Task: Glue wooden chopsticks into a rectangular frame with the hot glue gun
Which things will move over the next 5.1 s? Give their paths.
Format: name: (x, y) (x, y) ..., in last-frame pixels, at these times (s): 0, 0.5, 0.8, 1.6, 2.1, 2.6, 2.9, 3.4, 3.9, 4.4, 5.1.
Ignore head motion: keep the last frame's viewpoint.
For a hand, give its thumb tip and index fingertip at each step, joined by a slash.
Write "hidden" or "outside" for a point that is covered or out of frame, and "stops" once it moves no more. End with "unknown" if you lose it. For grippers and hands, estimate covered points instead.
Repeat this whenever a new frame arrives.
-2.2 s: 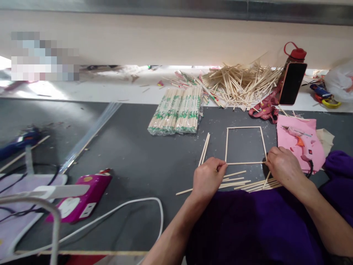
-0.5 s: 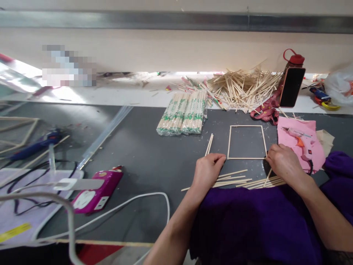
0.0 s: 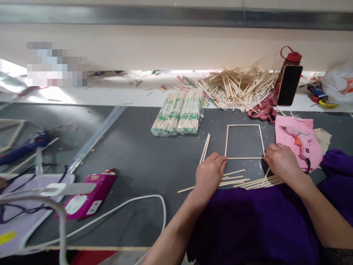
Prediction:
pink hot glue gun: (299, 138) (299, 138) (299, 138) (300, 138) (300, 138) (307, 140) (299, 155) (293, 159) (291, 160) (291, 161) (295, 161)
left hand: (225, 160)/(227, 160) (225, 161)/(227, 159) (226, 161)/(227, 160) (224, 159)/(225, 161) (241, 159)/(242, 162) (248, 156)/(250, 155) (252, 160)/(252, 160) stops
right hand: (265, 155)/(267, 159) (272, 156)/(272, 160) (270, 158)/(269, 160) (307, 148)/(307, 146) (301, 147)/(306, 151) (308, 157)/(305, 148) (298, 173)/(293, 166) (296, 176)/(294, 176) (293, 176)/(291, 176) (294, 176)/(291, 174) (300, 179)/(295, 178)

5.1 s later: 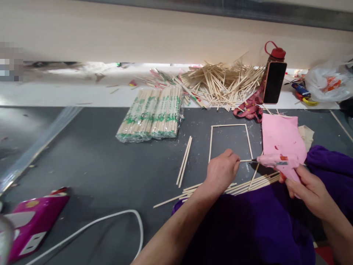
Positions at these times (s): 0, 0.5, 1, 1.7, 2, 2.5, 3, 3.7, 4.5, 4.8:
pink hot glue gun: (282, 162) (293, 142) stops
left hand: (238, 161)/(238, 163) (238, 161)/(238, 163) (238, 160)/(237, 163) (239, 160)/(237, 163) (239, 161)/(237, 165) (239, 161)/(238, 164) (228, 157)/(232, 154) (207, 167)/(210, 164) (206, 167)/(209, 167) (206, 167)/(208, 167)
right hand: (287, 181)/(283, 179) (292, 153)/(297, 156) (257, 156)/(253, 157) (254, 159)/(254, 161) (254, 158)/(256, 163) (255, 157)/(255, 164) (258, 157)/(256, 160) (254, 161)/(252, 160) (235, 170)/(235, 176) (220, 164)/(220, 168)

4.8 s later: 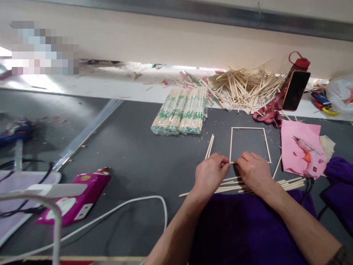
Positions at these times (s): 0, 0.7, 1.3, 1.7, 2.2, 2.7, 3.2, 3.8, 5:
right hand: (238, 163)/(238, 167) (239, 164)/(238, 169) (238, 164)/(237, 169) (239, 164)/(237, 169) (240, 165)/(237, 169) (239, 165)/(237, 169) (265, 156)/(262, 159) (272, 161)/(274, 166) (272, 162)/(272, 164)

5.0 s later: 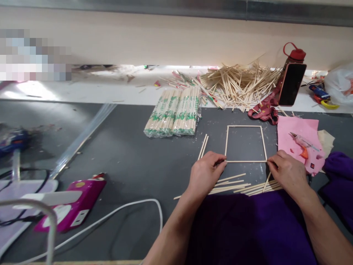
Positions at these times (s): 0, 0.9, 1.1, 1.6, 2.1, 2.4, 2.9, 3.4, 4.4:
left hand: (223, 162)/(226, 160) (223, 162)/(224, 165) (223, 162)/(223, 165) (222, 161)/(223, 159) (221, 161)/(223, 161) (222, 161)/(224, 161) (222, 156)/(224, 154) (225, 127)/(227, 124) (229, 127)/(230, 126)
right hand: (269, 160)/(269, 163) (271, 159)/(269, 164) (270, 160)/(269, 164) (271, 159)/(270, 162) (279, 154)/(277, 156) (281, 152)/(280, 160) (268, 158)/(265, 155) (268, 161)/(266, 157) (235, 124)/(236, 125)

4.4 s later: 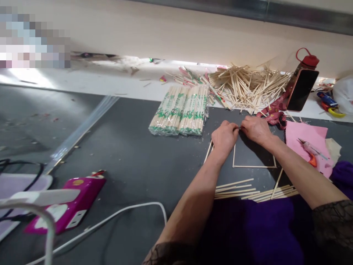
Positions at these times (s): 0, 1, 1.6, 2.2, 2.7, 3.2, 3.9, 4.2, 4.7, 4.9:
left hand: (237, 129)/(238, 128) (231, 126)/(233, 123) (236, 128)/(235, 129) (236, 128)/(235, 128) (235, 128)/(233, 126) (268, 162)/(264, 157) (266, 159)/(264, 162) (265, 160)/(264, 162) (266, 162)/(265, 163) (268, 162)/(265, 163)
right hand: (244, 126)/(244, 128) (266, 159)/(263, 165) (276, 155)/(271, 159) (281, 158)/(279, 161) (279, 162)/(277, 164) (279, 158)/(278, 161) (286, 153)/(285, 156) (302, 146)/(300, 147) (315, 144)/(316, 144) (304, 137)/(304, 139)

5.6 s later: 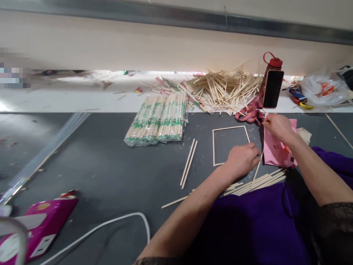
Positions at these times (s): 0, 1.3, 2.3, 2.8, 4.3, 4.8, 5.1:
pink cloth: (281, 143) (290, 141) stops
left hand: (260, 160)/(257, 158) (229, 147)/(229, 150) (213, 166)/(215, 166) (212, 165)/(215, 167) (215, 136)/(215, 132) stops
right hand: (265, 122)/(265, 124) (263, 156)/(261, 159) (253, 158)/(252, 161) (254, 158)/(252, 162) (255, 161)/(254, 160) (245, 122)/(241, 122) (257, 119)/(256, 116)

